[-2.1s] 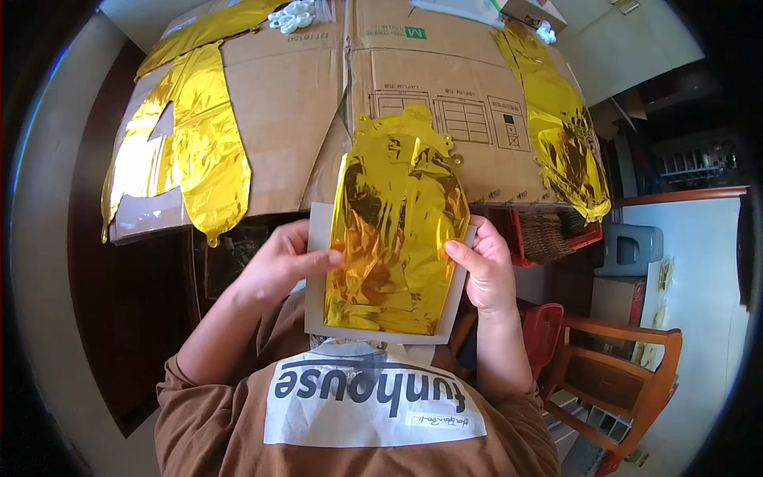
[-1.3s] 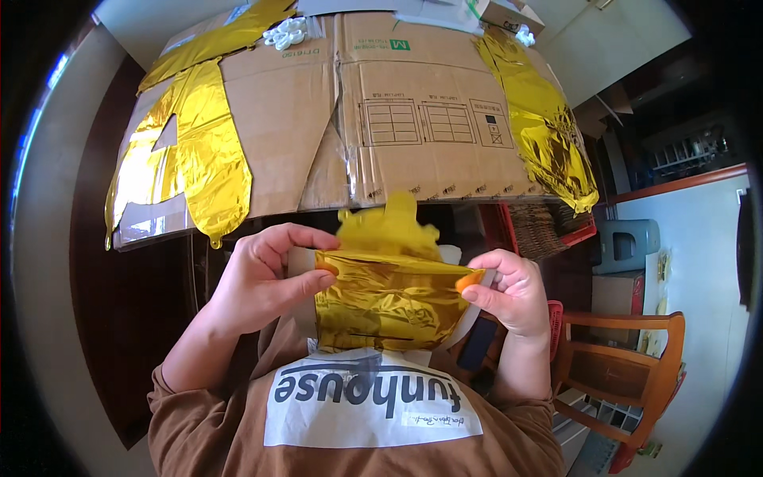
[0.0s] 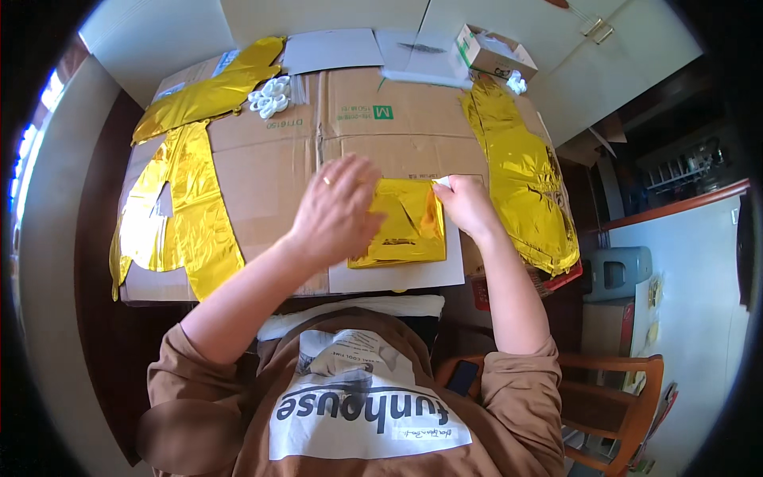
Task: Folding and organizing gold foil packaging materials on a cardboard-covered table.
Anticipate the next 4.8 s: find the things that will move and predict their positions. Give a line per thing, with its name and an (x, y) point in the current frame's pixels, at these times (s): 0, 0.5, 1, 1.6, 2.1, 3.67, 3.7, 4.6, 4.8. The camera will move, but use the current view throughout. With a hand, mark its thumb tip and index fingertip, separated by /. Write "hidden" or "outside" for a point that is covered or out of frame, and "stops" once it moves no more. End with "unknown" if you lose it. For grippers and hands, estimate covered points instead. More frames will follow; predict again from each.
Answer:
folded gold foil balloon: (402, 222) (396, 223) (378, 224) (393, 223) (405, 223) (403, 222) (403, 221) (393, 222) (393, 220)
white backing card with hang slot: (397, 238) (389, 236) (389, 236) (389, 236) (389, 236) (398, 171) (396, 172) (395, 212) (395, 212)
left hand: (381, 218)/(375, 171) (390, 248)/(378, 188) (374, 245)/(350, 178) (397, 242)/(380, 183) (404, 233)/(383, 165) (396, 230)/(377, 172) (396, 230)/(377, 172) (370, 188)/(372, 151) (354, 192)/(367, 162)
right hand: (435, 187)/(442, 192) (428, 207)/(449, 172) (398, 235)/(417, 185) (399, 234)/(417, 185) (454, 215)/(465, 181) (457, 186)/(459, 189) (452, 192)/(455, 197) (427, 210)/(433, 173) (428, 209)/(429, 176)

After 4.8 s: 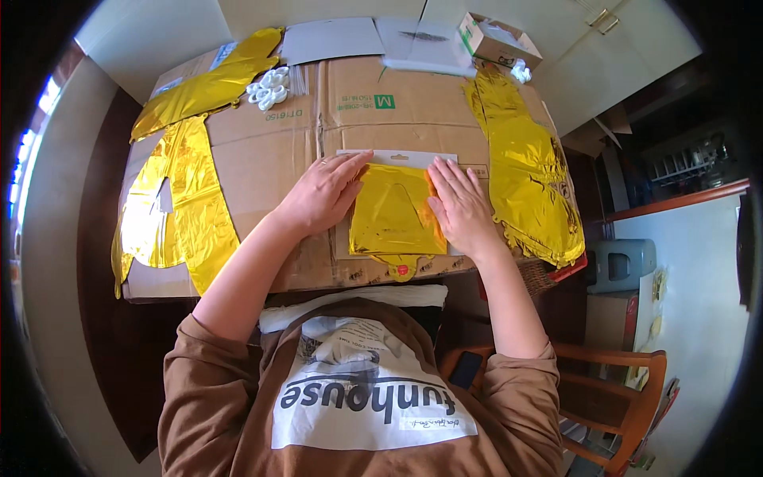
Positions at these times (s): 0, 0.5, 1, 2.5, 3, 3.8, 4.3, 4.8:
folded gold foil balloon: (396, 212) (395, 210) (395, 206) (396, 199) (393, 200) (394, 199) (399, 195) (395, 201)
left hand: (355, 184)/(369, 153) (352, 196)/(354, 151) (346, 189)/(355, 155) (349, 173)/(355, 147) (345, 174)/(353, 151) (348, 172)/(356, 149) (349, 175)/(349, 165) (344, 174)/(342, 172)
right hand: (431, 201)/(432, 167) (429, 196)/(429, 163) (447, 217)/(437, 182) (446, 195)/(441, 177) (415, 227)/(407, 203) (407, 210)/(404, 188) (400, 226)/(397, 205) (396, 246)/(382, 208)

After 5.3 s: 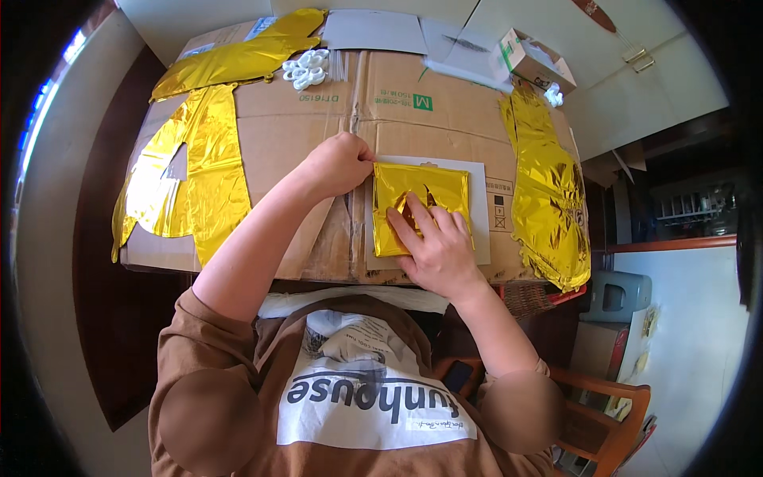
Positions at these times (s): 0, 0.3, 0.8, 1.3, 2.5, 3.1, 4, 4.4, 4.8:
left hand: (367, 165)/(367, 166) (368, 162)/(363, 164) (373, 166)/(365, 166) (373, 169)/(363, 169) (418, 238)/(409, 174) (404, 247)/(390, 162) (429, 246)/(427, 180) (426, 239)/(411, 172) (429, 239)/(413, 174)
right hand: (402, 255)/(393, 211) (384, 261)/(391, 210) (459, 177)/(461, 165) (460, 181)/(468, 184) (462, 177)/(471, 164) (419, 225)/(441, 176) (421, 243)/(431, 195) (417, 244)/(427, 194) (469, 216)/(468, 184)

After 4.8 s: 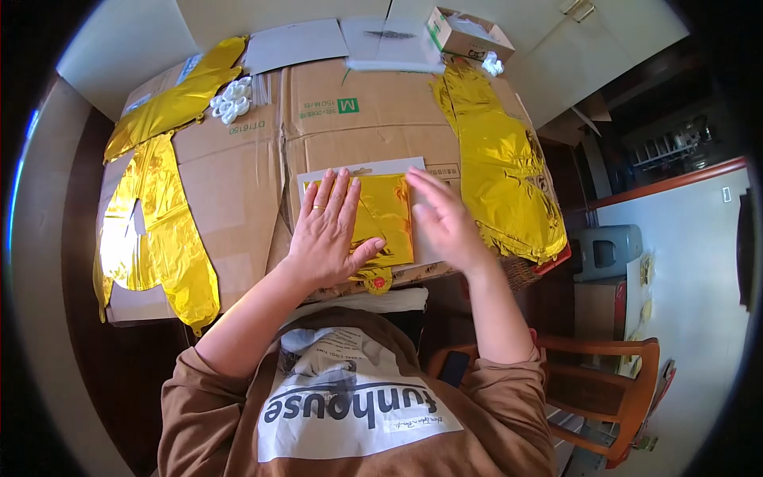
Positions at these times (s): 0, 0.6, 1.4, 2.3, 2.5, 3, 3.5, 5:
right hand: (415, 210)/(408, 177) (413, 178)/(403, 170) (412, 176)/(409, 168) stops

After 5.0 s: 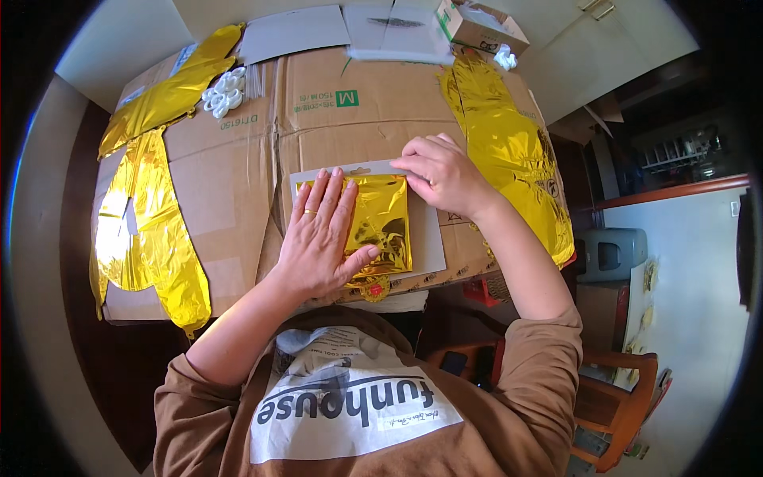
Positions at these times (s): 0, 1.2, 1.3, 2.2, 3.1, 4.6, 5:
right hand: (409, 176)/(401, 168) (413, 184)/(408, 172) (414, 187)/(404, 171) (375, 240)/(389, 178) (414, 236)/(418, 196) (364, 302)/(387, 237) (432, 188)/(429, 182)

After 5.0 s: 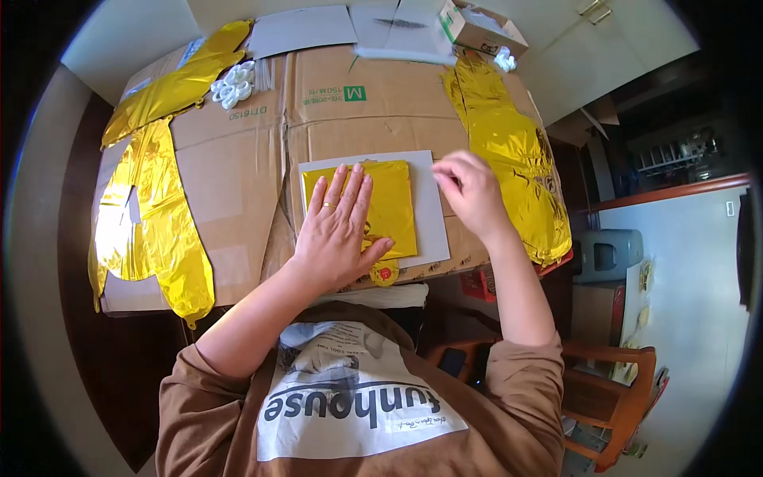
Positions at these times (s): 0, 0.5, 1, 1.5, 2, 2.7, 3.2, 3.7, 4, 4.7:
right hand: (436, 182)/(433, 176) (415, 170)/(411, 159) (411, 167)/(410, 162) (414, 167)/(410, 161) (413, 169)/(408, 162) (427, 166)/(413, 152) (388, 235)/(403, 174) (448, 190)/(443, 179) (418, 165)/(410, 153) (409, 165)/(409, 162)

